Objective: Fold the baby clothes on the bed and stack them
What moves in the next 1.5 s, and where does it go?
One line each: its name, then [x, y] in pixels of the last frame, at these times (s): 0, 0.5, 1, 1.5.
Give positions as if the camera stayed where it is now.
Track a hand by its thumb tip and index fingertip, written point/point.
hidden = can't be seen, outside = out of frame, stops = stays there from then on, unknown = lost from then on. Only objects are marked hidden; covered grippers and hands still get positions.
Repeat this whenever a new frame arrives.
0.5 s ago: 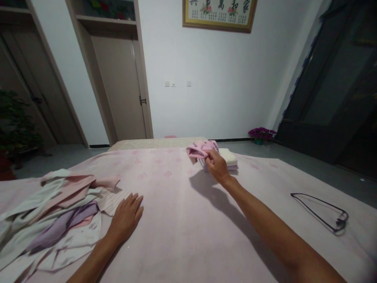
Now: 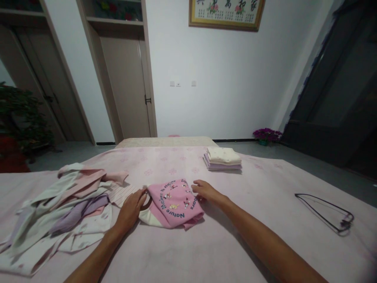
pink printed shirt with cream sleeves: [174, 203] [177, 183] [189, 229] [194, 216]
left hand: [144, 199]/[148, 191] [143, 195]/[143, 186] [151, 205]/[155, 196] [152, 206]/[157, 205]
right hand: [193, 190]/[191, 185] [194, 184]/[193, 183] [189, 209]/[185, 202] [221, 185]/[216, 183]

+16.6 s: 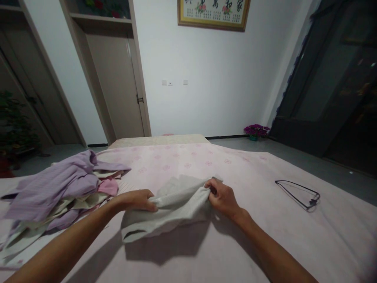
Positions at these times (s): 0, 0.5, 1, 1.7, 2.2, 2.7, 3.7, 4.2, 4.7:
light gray ribbed long-sleeve shirt: [174, 206] [83, 144] [95, 173] [94, 174] [94, 174] [116, 184] [162, 203] [171, 202] [171, 202]
heap of pastel baby clothes: [56, 224] [56, 224] [56, 224] [56, 224] [56, 224] [56, 224] [56, 224] [56, 224] [36, 228]
left hand: [157, 209]/[155, 210] [47, 115]/[54, 121] [88, 170]/[82, 162] [79, 176]/[75, 167] [78, 176]/[76, 167] unknown

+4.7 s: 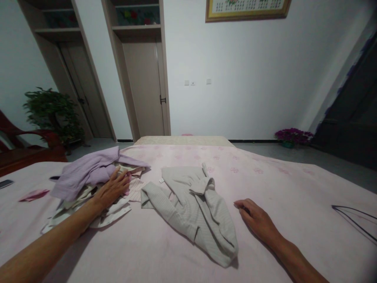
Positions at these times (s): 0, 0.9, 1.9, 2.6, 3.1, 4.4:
light gray ribbed long-sleeve shirt: [193, 208] [193, 208] [209, 204] [206, 212] [202, 210] [208, 211]
left hand: [124, 187]/[132, 187] [160, 209]/[168, 203] [153, 156]/[154, 153] [169, 180]/[169, 178] [172, 180]/[171, 173] [184, 179]/[183, 171]
right hand: [242, 210]/[235, 207] [217, 205]/[209, 197] [266, 143]/[264, 144] [227, 167]/[224, 163] [210, 169]/[211, 165] [241, 172]/[239, 167]

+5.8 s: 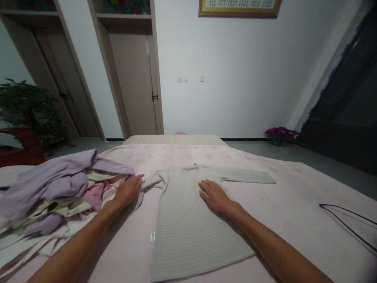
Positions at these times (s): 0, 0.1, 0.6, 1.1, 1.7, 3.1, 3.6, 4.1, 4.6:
pink printed shirt with cream sleeves: [95, 194] [95, 194] [79, 186] [90, 189] stops
lavender baby top: [56, 179] [56, 179] [36, 177] [77, 169] stops
light gray ribbed long-sleeve shirt: [194, 216] [194, 216] [194, 216] [192, 215] [193, 210] [202, 212] [204, 213] [203, 211] [202, 211]
heap of pastel baby clothes: [47, 232] [44, 232] [36, 225] [66, 219] stops
left hand: [140, 182]/[144, 177] [132, 183]/[135, 179] [106, 186]/[113, 184] [139, 182]/[135, 187] [140, 176]/[138, 178] [185, 239]/[178, 247] [193, 225]/[196, 207] stops
right hand: [202, 192]/[200, 185] [199, 193]/[198, 185] [199, 193]/[198, 184] [201, 178]/[202, 183] [204, 165]/[205, 165] [241, 200]/[238, 194] [231, 189]/[226, 192] [266, 176]/[272, 179] [279, 176]/[282, 174]

